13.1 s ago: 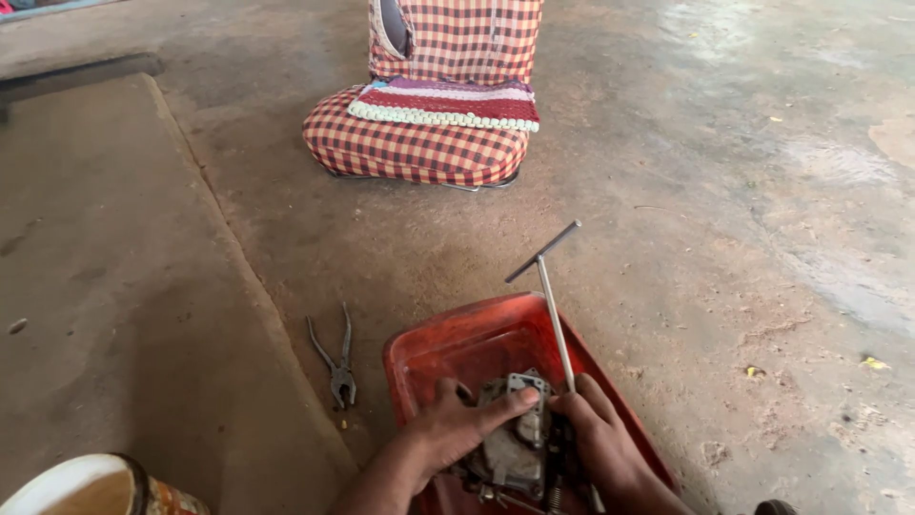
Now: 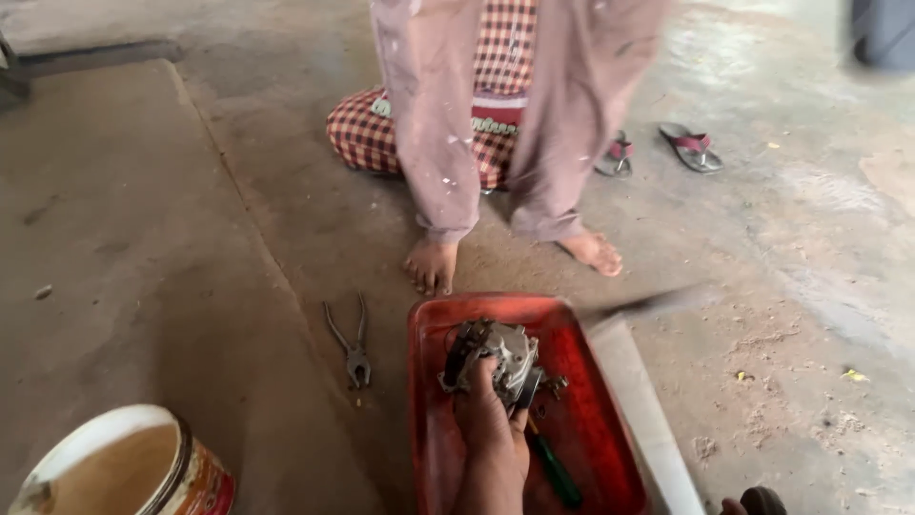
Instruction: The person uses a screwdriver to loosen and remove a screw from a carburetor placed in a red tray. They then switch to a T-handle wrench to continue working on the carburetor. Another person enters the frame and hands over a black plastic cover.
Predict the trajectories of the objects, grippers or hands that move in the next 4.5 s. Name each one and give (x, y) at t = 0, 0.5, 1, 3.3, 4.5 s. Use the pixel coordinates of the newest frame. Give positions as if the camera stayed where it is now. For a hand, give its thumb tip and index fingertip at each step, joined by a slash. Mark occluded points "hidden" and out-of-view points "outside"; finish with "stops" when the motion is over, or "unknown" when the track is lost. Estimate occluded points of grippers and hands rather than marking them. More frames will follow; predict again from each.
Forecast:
metal carburetor: (496, 362) (486, 368) (488, 375) (523, 394) (519, 387)
silver T-handle wrench: hidden hidden (655, 369) (628, 373) (628, 373)

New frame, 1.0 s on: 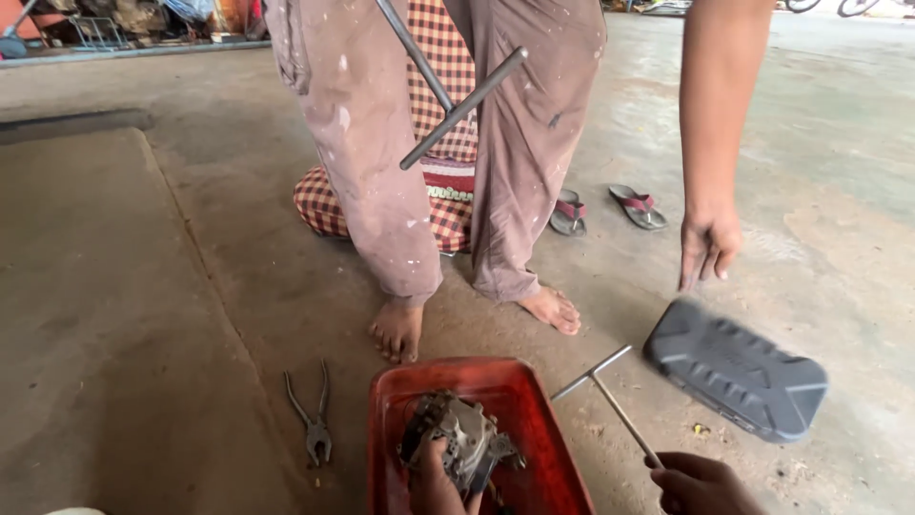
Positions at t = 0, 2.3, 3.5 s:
metal carburetor: (456, 438) (495, 454) (489, 449)
silver T-handle wrench: (623, 419) (597, 426) (597, 426)
right hand: (652, 465)/(651, 460) (538, 409)/(506, 422) (521, 400)/(503, 412)

